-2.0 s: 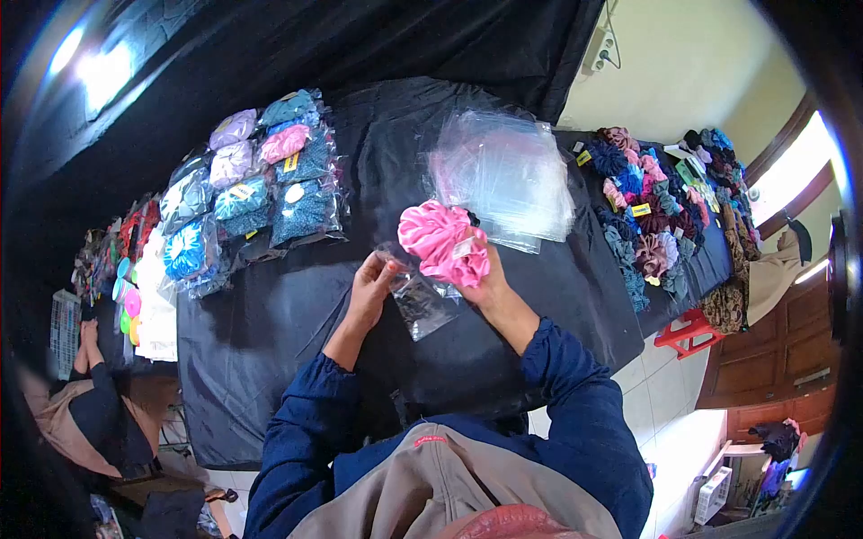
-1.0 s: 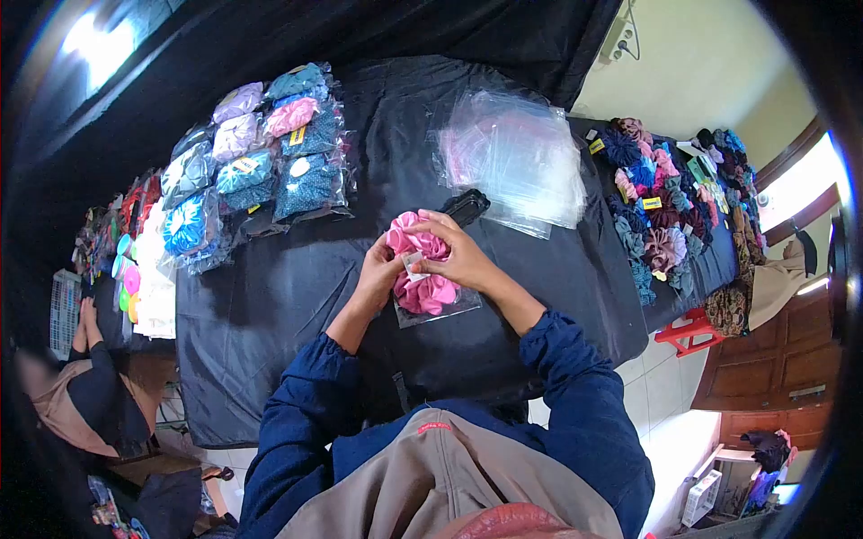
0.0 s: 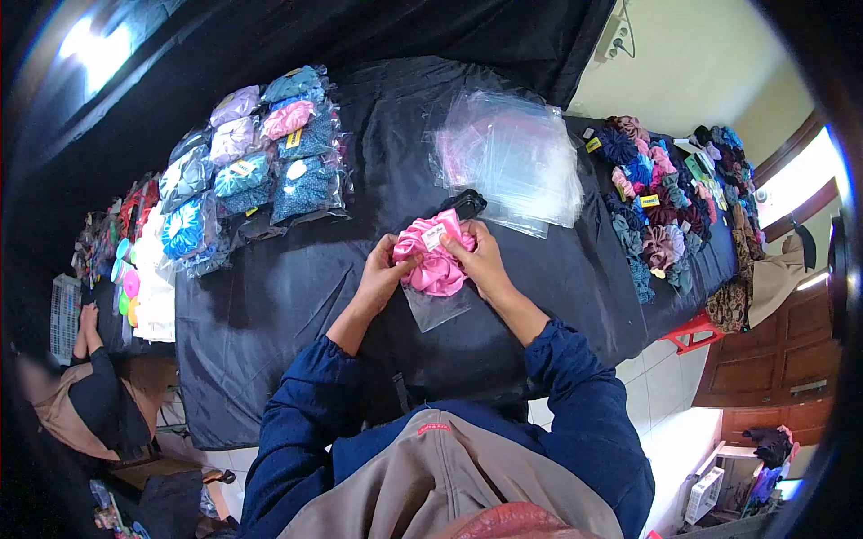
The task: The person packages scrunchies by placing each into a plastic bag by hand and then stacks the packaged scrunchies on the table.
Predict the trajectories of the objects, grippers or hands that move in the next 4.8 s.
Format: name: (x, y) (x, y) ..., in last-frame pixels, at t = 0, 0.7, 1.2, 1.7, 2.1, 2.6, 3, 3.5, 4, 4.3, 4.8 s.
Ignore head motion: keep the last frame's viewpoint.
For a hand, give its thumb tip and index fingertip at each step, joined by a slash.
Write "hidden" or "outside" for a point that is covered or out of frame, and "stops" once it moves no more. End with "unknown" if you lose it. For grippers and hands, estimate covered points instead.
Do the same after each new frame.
pink satin scrunchie: (433, 255) (433, 281) (517, 212) (436, 209) (434, 236) (442, 242) (458, 291) (453, 270) (440, 248) (428, 236) (431, 260)
clear plastic bag: (434, 290) (436, 283) (439, 278) (449, 280) (445, 282) (448, 302) (462, 318) (441, 307) (441, 289) (437, 278) (437, 281)
left hand: (420, 256)/(411, 247) (423, 260)/(408, 252) (406, 247)/(413, 255) (411, 264)/(420, 260) (413, 255)/(421, 251) (412, 244)/(422, 248) (418, 251)/(424, 262) (446, 290)/(435, 244) (433, 272)/(424, 228) (423, 261)/(406, 220) (427, 271)/(421, 232)
right hand: (447, 235)/(455, 228) (429, 280)/(435, 240) (531, 205)/(527, 185) (442, 214)/(440, 185) (429, 234)/(420, 205) (436, 239)/(420, 218) (455, 294)/(444, 287) (449, 267)/(434, 255) (457, 212)/(451, 189) (462, 241)/(464, 215) (448, 251)/(464, 245)

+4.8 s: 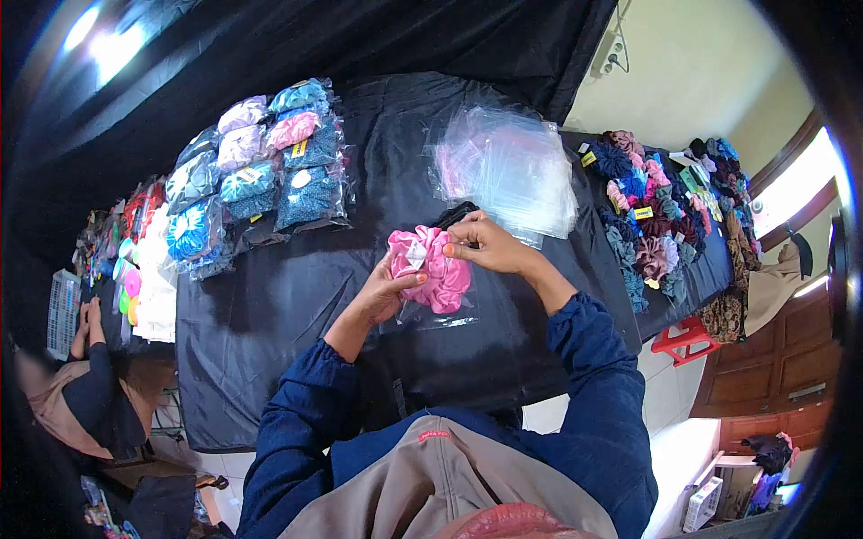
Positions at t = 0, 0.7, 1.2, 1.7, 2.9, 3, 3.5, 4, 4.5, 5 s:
pink satin scrunchie: (429, 268) (431, 275) (435, 290) (445, 284) (457, 294) (459, 296) (462, 296) (459, 300) (462, 305) (453, 316)
clear plastic bag: (434, 288) (434, 287) (435, 291) (445, 280) (458, 288) (460, 291) (463, 289) (460, 293) (461, 298) (453, 308)
left hand: (424, 278)/(419, 241) (428, 277)/(422, 244) (433, 286)/(418, 234) (435, 305)/(441, 269) (453, 297)/(458, 273) (456, 297)/(460, 273) (457, 291)/(459, 262) (454, 289)/(458, 265) (449, 284)/(457, 268) (445, 279)/(454, 279)
right hand: (445, 259)/(460, 254) (448, 281)/(443, 252) (445, 285)/(436, 253) (457, 270)/(444, 254) (484, 281)/(467, 263) (485, 279)/(464, 265) (488, 280)/(468, 259) (472, 286)/(457, 274) (477, 292)/(460, 281) (468, 320)/(454, 311)

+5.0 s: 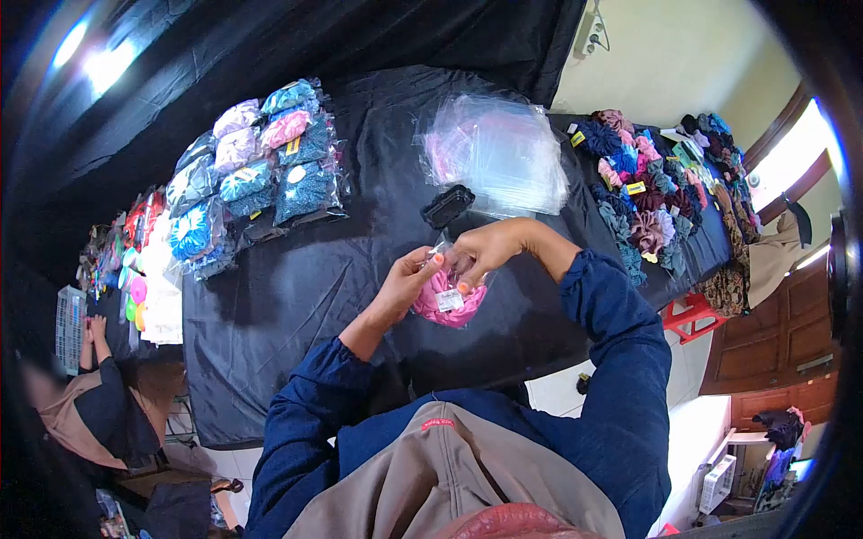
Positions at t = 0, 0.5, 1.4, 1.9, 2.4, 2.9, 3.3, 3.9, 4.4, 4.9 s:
pink satin scrunchie: (449, 294) (418, 254) (416, 245) (405, 256) (385, 268) (368, 243) (369, 174) (300, 143) (302, 148) (311, 146)
clear plastic bag: (449, 286) (415, 242) (411, 234) (404, 251) (384, 265) (368, 243) (369, 174) (300, 143) (302, 148) (311, 146)
left hand: (439, 258)/(448, 258) (380, 225)/(400, 226) (366, 226)/(377, 231) (364, 222)/(363, 236) (348, 218)/(351, 239) (317, 213)/(328, 219) (318, 206)/(314, 205) (347, 220)/(348, 224) (349, 219)/(349, 224) (330, 216)/(327, 204)
right hand: (463, 296)/(450, 288) (457, 213)/(462, 186) (447, 202)/(453, 209) (438, 237)/(421, 231) (413, 262)/(402, 260) (386, 260)/(392, 236) (393, 180)/(399, 161) (310, 142)/(319, 130) (314, 144)/(331, 124) (327, 142)/(342, 129)

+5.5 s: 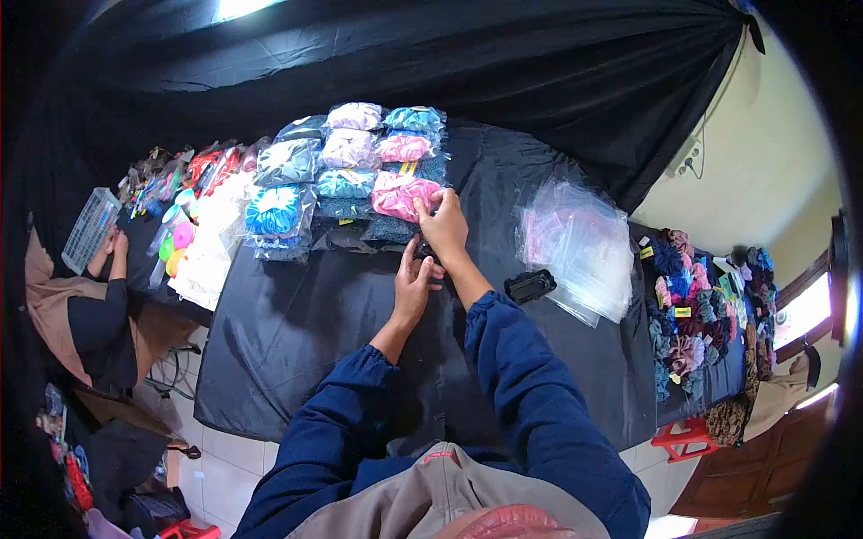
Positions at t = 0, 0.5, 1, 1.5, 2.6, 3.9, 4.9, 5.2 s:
clear plastic bag: hidden hidden (594, 259) (603, 268) (544, 307) (542, 366) (518, 365) (523, 361)
left hand: (430, 258)/(418, 237) (426, 257)/(418, 244) (430, 260)/(424, 247) (447, 272)/(447, 261) (548, 356)/(539, 299) (519, 345)/(521, 340) (506, 336)/(500, 335) (506, 334)/(500, 334)
right hand: (418, 201)/(439, 198) (458, 236)/(464, 234) (592, 269)/(600, 261) (598, 278)/(597, 274) (550, 352)/(559, 323) (559, 335)/(561, 335) (590, 317)/(598, 302) (658, 338)/(671, 325)

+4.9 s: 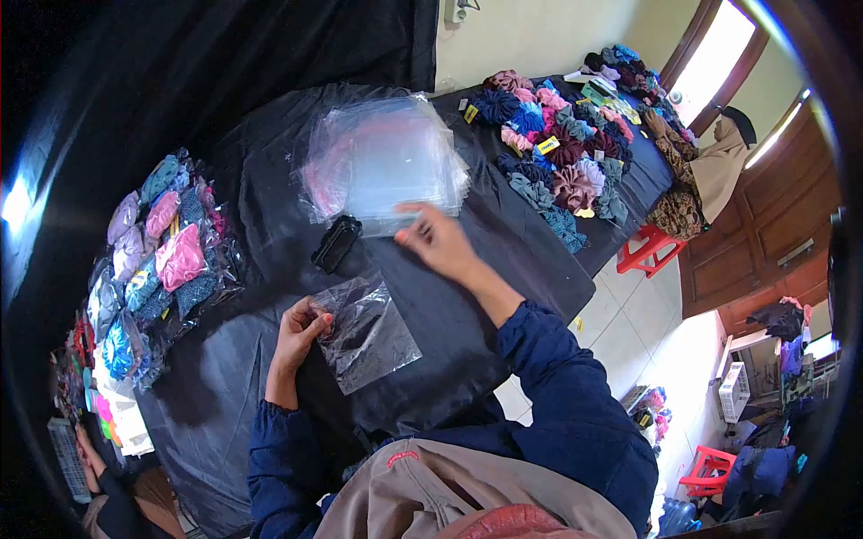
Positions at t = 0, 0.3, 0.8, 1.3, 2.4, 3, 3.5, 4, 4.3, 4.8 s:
clear plastic bag: (364, 333) (367, 326) (359, 320) (358, 326) (359, 326) (363, 324) (366, 324) (361, 331) (361, 337) (338, 320)
gray-blue scrunchie with pink tag: (533, 193) (526, 181) (525, 167) (417, 267) (414, 271) (433, 255) (329, 267) (364, 286) (364, 301) (330, 290)
left hand: (329, 316)/(325, 318) (328, 314)/(324, 317) (320, 311)/(316, 314) (320, 313)/(316, 314) (322, 313)/(319, 315) (319, 309)/(329, 314) (336, 326)/(342, 320) (333, 308)/(332, 309) (336, 308)/(333, 307) (292, 287)/(297, 291)
right hand: (399, 237)/(401, 214) (527, 192)/(534, 169) (559, 164)/(555, 153) (458, 217)/(455, 211) (417, 264)/(420, 232) (437, 250)/(433, 226) (336, 263)/(321, 238) (371, 293)/(352, 282) (366, 309)/(353, 301) (353, 278)/(352, 264)

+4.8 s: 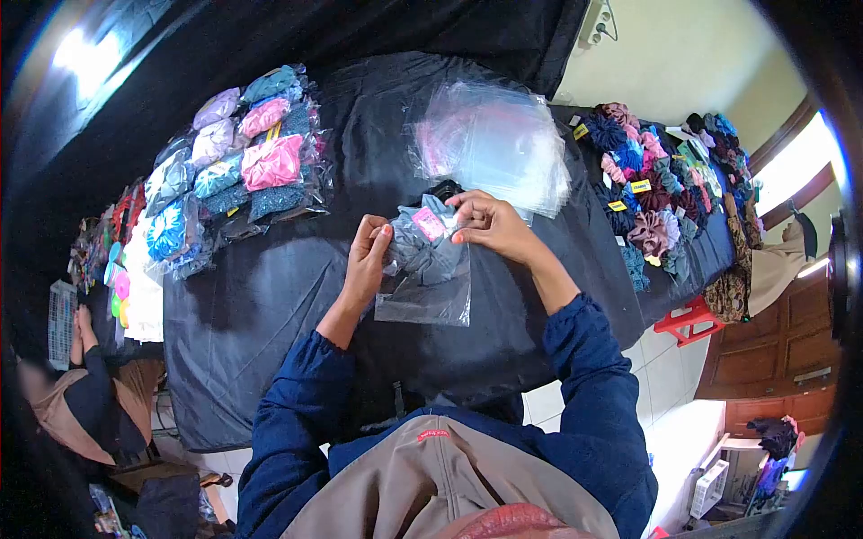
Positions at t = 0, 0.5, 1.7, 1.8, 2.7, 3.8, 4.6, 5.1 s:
clear plastic bag: (425, 272) (424, 270) (436, 244) (436, 244) (461, 241) (432, 232) (418, 235) (403, 266)
gray-blue scrunchie with pink tag: (425, 243) (426, 277) (435, 249) (435, 250) (461, 243) (433, 237) (420, 250) (405, 269)
left hand: (389, 227)/(392, 232) (383, 227)/(389, 235) (423, 257)/(415, 228) (424, 257)/(415, 228) (425, 273)/(410, 213) (409, 235)/(412, 213) (373, 221)/(377, 227) (372, 232)/(368, 237)
right hand: (456, 238)/(458, 225) (452, 239)/(458, 243) (456, 258)/(462, 226) (454, 249)/(461, 228) (467, 212)/(467, 205) (472, 202)/(477, 209) (461, 219)/(453, 205) (436, 262)/(420, 260)

